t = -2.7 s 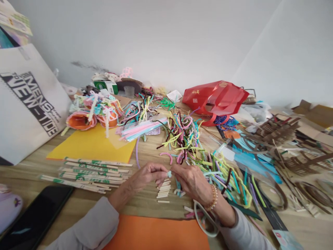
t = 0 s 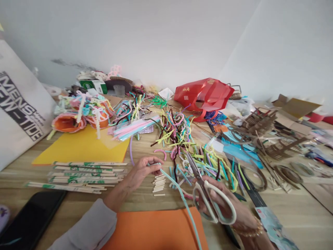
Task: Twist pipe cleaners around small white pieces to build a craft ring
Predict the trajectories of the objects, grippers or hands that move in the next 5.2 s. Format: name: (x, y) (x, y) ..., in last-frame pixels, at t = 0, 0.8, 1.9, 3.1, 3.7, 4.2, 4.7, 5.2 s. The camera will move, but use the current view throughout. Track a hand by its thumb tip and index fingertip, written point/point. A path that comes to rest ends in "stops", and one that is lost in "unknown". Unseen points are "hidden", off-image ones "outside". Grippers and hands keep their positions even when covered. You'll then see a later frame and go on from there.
white-handled scissors: (206, 191) (184, 205) (182, 197) (181, 199) (198, 187) (189, 196) (184, 199) (196, 195)
long mint pipe cleaner: (184, 199) (190, 186) (196, 189) (198, 198) hidden hidden hidden hidden
small white stick wrapped in mint fuzz: (159, 166) (160, 166) (162, 171) (161, 173) (159, 167) (162, 167) (160, 166) (160, 164)
left hand: (163, 167)/(163, 165) (163, 164)/(163, 164) (167, 168)/(169, 169) (171, 176)/(170, 176) (167, 169)/(166, 163) (161, 166)/(163, 162) stops
right hand: (210, 191)/(197, 183) (181, 197)/(172, 206) (178, 183)/(170, 194) (174, 187)/(173, 192) (190, 185)/(192, 183) (186, 196)/(182, 190) (188, 202)/(180, 194) (201, 195)/(194, 186)

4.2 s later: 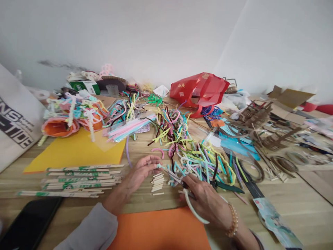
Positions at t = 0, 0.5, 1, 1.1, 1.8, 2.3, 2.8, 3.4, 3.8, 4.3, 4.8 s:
white-handled scissors: (188, 193) (181, 199) (192, 193) (192, 194) (193, 208) (194, 196) stops
small white stick wrapped in mint fuzz: (159, 166) (156, 166) (156, 164) (156, 164) (153, 161) (153, 159) (156, 162) (158, 161) stops
small white stick: hidden hidden hidden hidden hidden hidden hidden (158, 172) (158, 172) (158, 169) (152, 161)
left hand: (159, 165)/(160, 161) (157, 168)/(159, 160) (160, 168)/(158, 159) (159, 166)/(158, 160) (155, 162)/(154, 158) (154, 160)/(153, 156) (157, 163)/(156, 160) (155, 168)/(157, 164) (154, 174)/(155, 176) (156, 170)/(158, 172) (154, 161)/(153, 167)
right hand: (185, 194)/(181, 187) (187, 200)/(179, 192) (199, 191)/(193, 183) (198, 192)/(191, 183) (183, 191)/(183, 187) (171, 177)/(172, 179) (173, 204)/(173, 207) (166, 177)/(168, 180) (164, 171)/(163, 172) (162, 172)/(162, 171) (162, 172)/(162, 174)

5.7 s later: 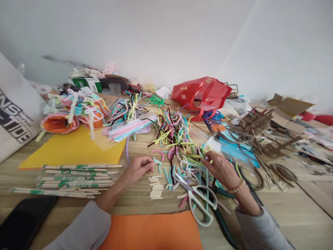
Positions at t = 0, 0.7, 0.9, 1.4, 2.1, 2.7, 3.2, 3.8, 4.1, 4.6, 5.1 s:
long mint pipe cleaner: (200, 158) (206, 155) (184, 161) (164, 191) (168, 157) (160, 168) (166, 158) (158, 160) stops
left hand: (156, 164)/(155, 168) (156, 162)/(155, 166) (157, 162)/(156, 165) (160, 164)/(157, 168) (161, 169)/(158, 173) (159, 170)/(157, 173) (154, 160)/(155, 163) (162, 166)/(159, 171) stops
right hand: (203, 160)/(206, 161) (223, 138)/(218, 139) (207, 136)/(202, 136) (169, 155)/(162, 157) (184, 143)/(180, 144) (163, 174)/(156, 165) (169, 161)/(167, 168) (162, 163)/(164, 173) stops

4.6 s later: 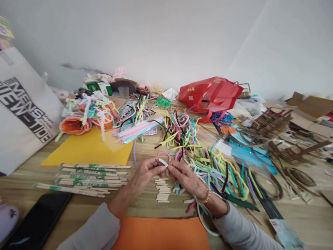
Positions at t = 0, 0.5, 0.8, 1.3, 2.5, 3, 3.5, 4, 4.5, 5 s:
long mint pipe cleaner: (164, 162) (164, 163) (164, 164) (165, 166) (164, 163) (166, 164) (168, 162) (171, 167) stops
small white stick: hidden hidden hidden (163, 165) (163, 162) (164, 162) (166, 161) (173, 165) hidden hidden
left hand: (167, 169)/(166, 170) (168, 168)/(166, 170) (167, 169)/(166, 170) (164, 167)/(165, 170) (167, 168)/(165, 170) (167, 169)/(166, 172) (171, 166)/(170, 166) (171, 167)/(172, 170) (172, 171)/(174, 171) (175, 171)/(176, 174)
right hand: (168, 168)/(167, 177) (168, 167)/(169, 177) (168, 167)/(170, 178) (169, 175)/(169, 181) (170, 169)/(165, 163) (173, 169)/(169, 171) (175, 167)/(172, 170) (176, 170)/(177, 174) (179, 170)/(176, 174) (180, 179)/(175, 178)

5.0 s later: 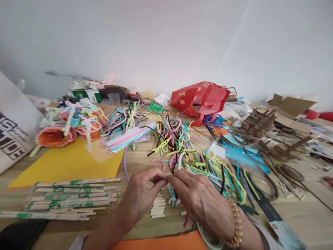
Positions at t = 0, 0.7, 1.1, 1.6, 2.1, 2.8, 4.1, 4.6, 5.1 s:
long mint pipe cleaner: (164, 178) (165, 177) (185, 194) (189, 194) (188, 195) (186, 202) (164, 187) (165, 195) (163, 179)
small white stick: hidden (163, 173) (168, 169) (168, 170) (167, 170) (167, 171) (170, 180) (171, 199) (165, 173)
left hand: (168, 181)/(169, 184) (157, 183)/(167, 182) (160, 179)/(167, 179) (162, 179)/(167, 179) (160, 178)/(165, 180) (157, 179)/(164, 181) (166, 181)/(164, 183) (167, 196)/(164, 196) (157, 180)/(162, 185)
right hand: (175, 190)/(168, 189) (166, 184)/(166, 188) (169, 173)/(165, 180) (169, 173)/(168, 180) (168, 173)/(167, 177) (166, 181)/(167, 182) (169, 184)/(166, 193) (172, 189)/(171, 197) (164, 183)/(168, 191)

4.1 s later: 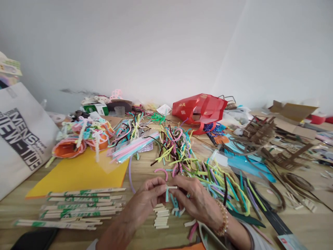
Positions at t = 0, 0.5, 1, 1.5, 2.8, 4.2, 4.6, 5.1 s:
long mint pipe cleaner: (168, 194) (168, 202) (166, 186) (178, 202) (168, 194) (167, 189) (169, 193) (169, 191)
small white stick: (172, 187) (174, 206) (168, 181) (168, 179) (172, 186) (167, 179) (172, 186) (173, 188)
left hand: (169, 188)/(167, 190) (170, 203)/(168, 204) (161, 188)/(165, 192) (163, 187)/(163, 189) (169, 189)/(168, 197) (164, 184)/(164, 191) (169, 189)/(168, 197) (168, 188)/(168, 198)
right hand: (172, 191)/(169, 200) (174, 196)/(174, 204) (167, 190)/(171, 199) (168, 188)/(170, 194) (171, 193)/(173, 194) (168, 188)/(170, 193) (171, 192)/(171, 195) (173, 191)/(171, 197)

